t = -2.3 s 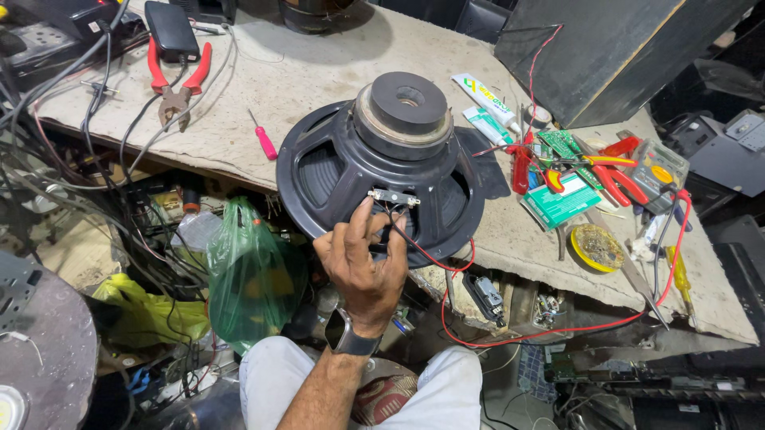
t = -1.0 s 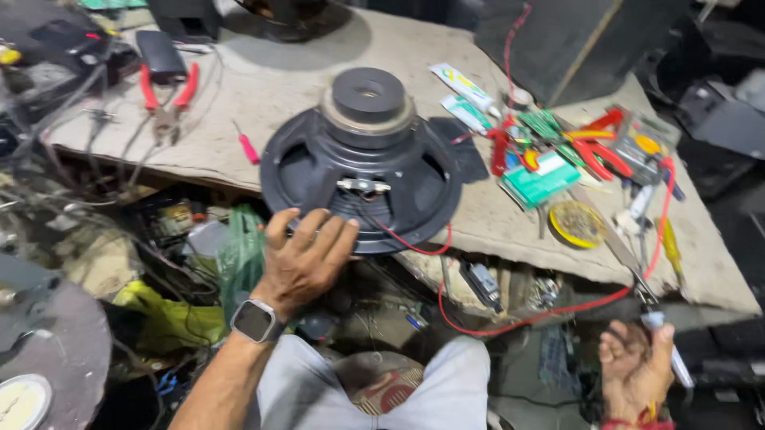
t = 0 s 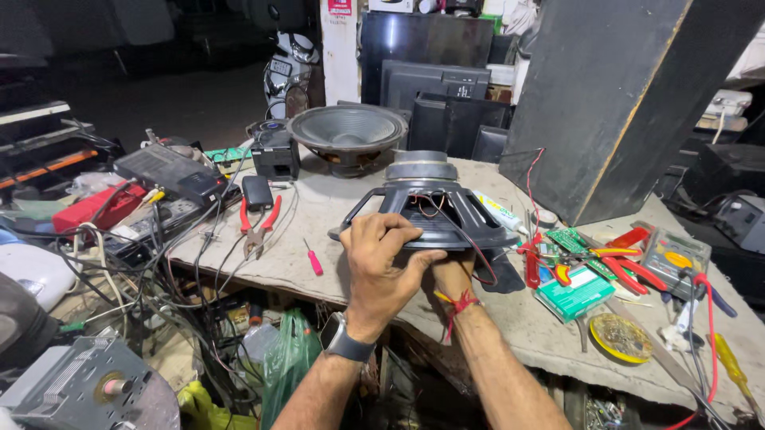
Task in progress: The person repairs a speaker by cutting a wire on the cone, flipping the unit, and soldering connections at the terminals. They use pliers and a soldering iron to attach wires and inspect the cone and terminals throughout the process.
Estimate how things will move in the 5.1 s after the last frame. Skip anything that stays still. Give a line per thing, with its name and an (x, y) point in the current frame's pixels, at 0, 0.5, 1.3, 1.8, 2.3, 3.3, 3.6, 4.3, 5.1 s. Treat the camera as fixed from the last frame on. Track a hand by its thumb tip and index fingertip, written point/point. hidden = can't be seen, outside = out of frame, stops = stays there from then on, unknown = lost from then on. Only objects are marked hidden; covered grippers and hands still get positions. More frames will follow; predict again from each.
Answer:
large black speaker: (423, 215) (422, 212) (429, 203) (423, 181) (432, 161) (383, 244) (394, 242) (409, 226) (409, 226)
red and yellow cutting pliers: (583, 259) (583, 259) (583, 259) (583, 259) (583, 259) (583, 259) (583, 259) (583, 259) (512, 235)
long thin copper wire: hidden hidden (375, 315) (397, 258) (394, 242) (355, 261) (355, 261) (342, 299) (349, 349)
red and black lead wire: (480, 257) (484, 252) (480, 240) (489, 228) (482, 199) (426, 280) stops
left hand: (442, 251)/(418, 232) (444, 250)/(421, 233) (441, 234)/(395, 203) (312, 172)/(341, 187) (320, 140)/(338, 161) (387, 171)/(363, 172) (402, 177)/(389, 154) (413, 241)/(395, 234) (409, 239)/(409, 230)
right hand: (429, 235)/(427, 225) (425, 241)/(421, 233) (519, 222)/(511, 216) (511, 187)/(498, 190) (550, 159)/(531, 186) (581, 190)/(560, 226) (645, 194)/(627, 216) (572, 295)/(598, 248) (604, 257)/(636, 217)

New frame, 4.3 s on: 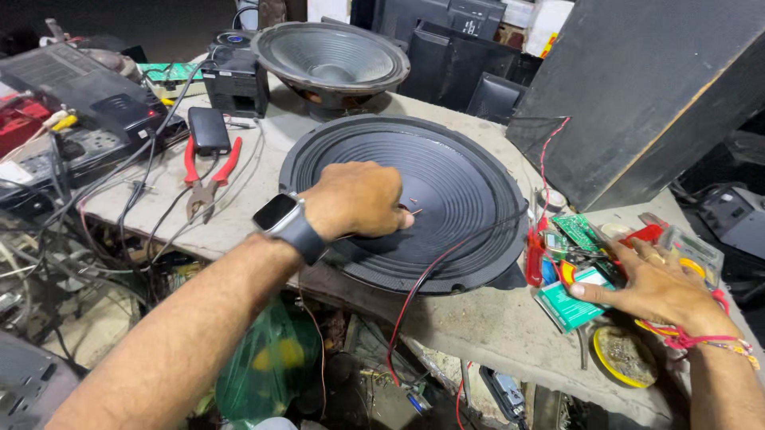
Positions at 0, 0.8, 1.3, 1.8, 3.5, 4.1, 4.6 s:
red and yellow cutting pliers: (580, 266) (514, 227) (476, 205) (441, 211) (557, 287) (602, 293) (602, 293)
long thin copper wire: (302, 296) (310, 354) (307, 366) hidden (230, 271) (260, 111) (240, 216)
left hand: (403, 223)/(379, 209) (396, 216)/(397, 203) (399, 207)/(401, 198) (403, 204)/(405, 194) (223, 134)/(239, 143) (215, 75)/(220, 78) (225, 225)/(234, 177)
right hand: (574, 293)/(610, 240) (622, 256)/(669, 213) (482, 236)/(475, 166) (453, 243)/(439, 192) (526, 315)/(553, 269) (496, 335)/(515, 309) (569, 303)/(584, 291)

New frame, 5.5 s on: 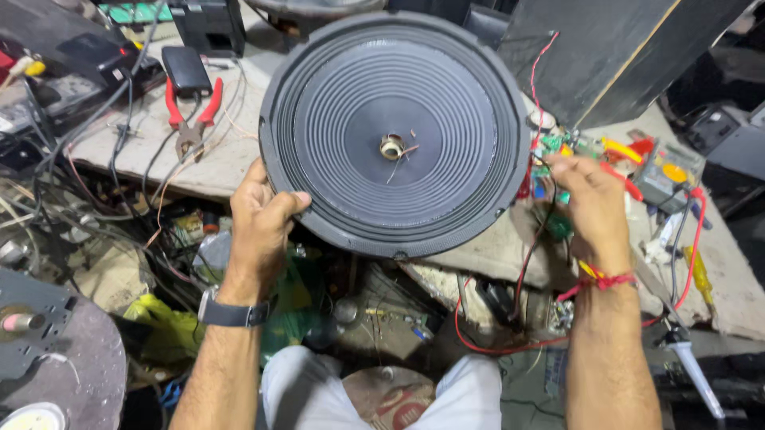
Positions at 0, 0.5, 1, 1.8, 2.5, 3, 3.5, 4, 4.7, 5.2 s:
large black speaker: (393, 137) (418, 188) (465, 363) (469, 370) (444, 375) (439, 365) (436, 362) (441, 358) (432, 356) (428, 360)
left hand: (304, 196)/(298, 145) (316, 243)/(298, 186) outside/(313, 383) outside/(401, 390) (376, 350)/(379, 335) (374, 338)/(374, 327) (379, 348)/(376, 330) (382, 354)/(377, 335) (372, 390)/(365, 373) (358, 370)/(356, 374)
right hand: (561, 167)/(551, 158) (570, 138)/(573, 176) (573, 293)/(562, 297) (510, 303)/(514, 310) (482, 312)/(487, 306) (493, 358)/(508, 344) (441, 358)/(446, 352) (440, 359)/(445, 360) (433, 366)/(436, 356) (450, 355)/(455, 345)

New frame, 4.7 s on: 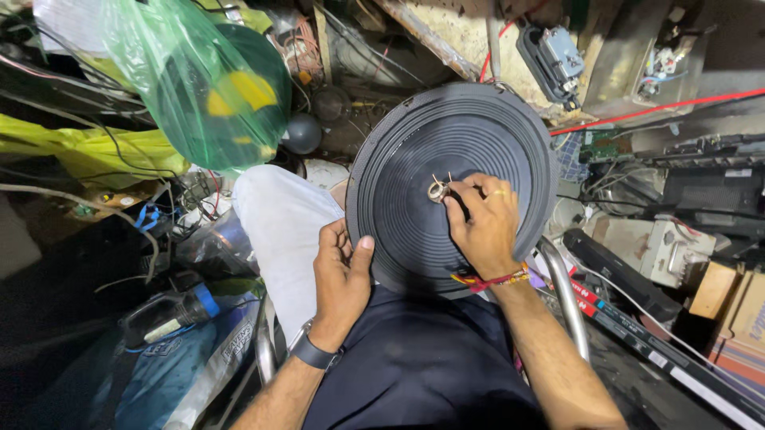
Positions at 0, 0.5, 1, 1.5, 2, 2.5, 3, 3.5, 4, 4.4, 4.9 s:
large black speaker: (448, 189) (442, 195) (442, 218) (401, 237) (403, 221) (393, 218) (401, 147) (397, 132) (405, 128) (397, 136) (402, 146)
left hand: (367, 237)/(355, 218) (346, 214)/(345, 218) (329, 194)/(333, 203) (238, 203)/(251, 218) (248, 168)/(254, 198) (278, 97)/(275, 133) (281, 50)/(268, 94) (293, 72)/(290, 80) (339, 110)/(340, 78) (365, 101)/(374, 89) (382, 133)/(388, 127)
right hand: (448, 200)/(452, 186) (474, 184)/(482, 171) (551, 180)/(547, 175) (523, 160)/(500, 188) (542, 164)/(528, 194) (532, 175)/(511, 191) (533, 106)/(529, 112) (519, 106)/(544, 102) (427, 163)/(436, 148) (410, 144)/(413, 133) (404, 141)/(407, 136)

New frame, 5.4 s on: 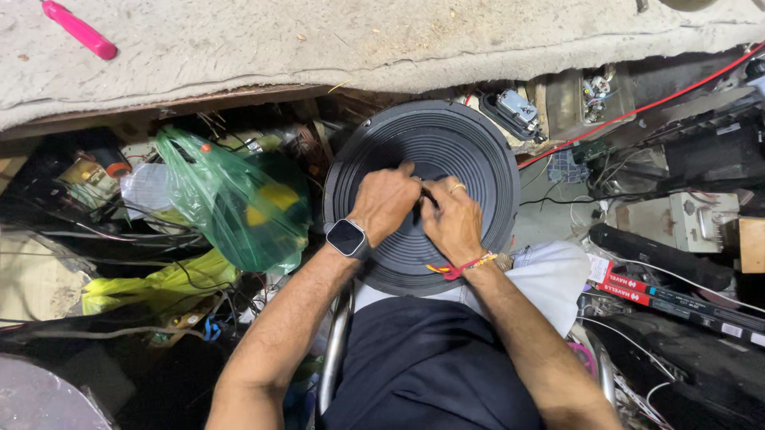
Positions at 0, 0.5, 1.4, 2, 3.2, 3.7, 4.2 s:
right hand: (426, 200)/(423, 186) (422, 198)/(422, 189) (429, 212)/(441, 197) (418, 206)/(421, 199) (419, 190)/(422, 186) (417, 201)/(420, 198) (421, 183)/(423, 178)

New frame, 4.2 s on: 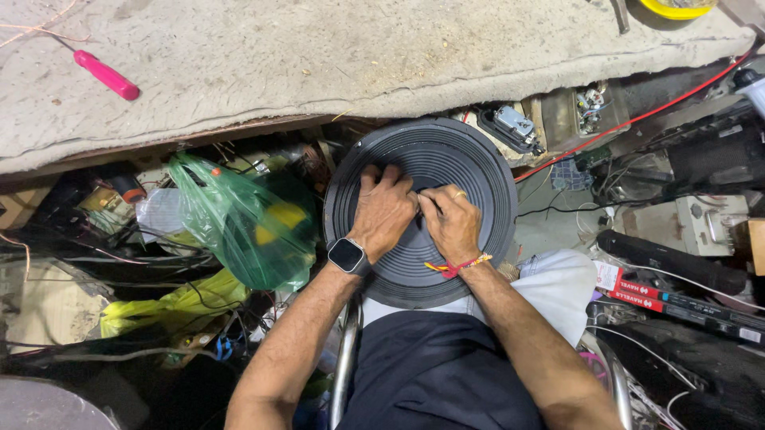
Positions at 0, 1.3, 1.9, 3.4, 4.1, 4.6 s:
left hand: (408, 205)/(404, 203) (405, 204)/(406, 201) (405, 208)/(409, 197) (408, 215)/(410, 197) (385, 203)/(394, 182) (389, 203)/(386, 198)
right hand: (420, 197)/(422, 192) (424, 194)/(424, 191) (422, 210)/(420, 204) (424, 219)/(426, 219) (410, 222)/(417, 207) (400, 225)/(402, 212)

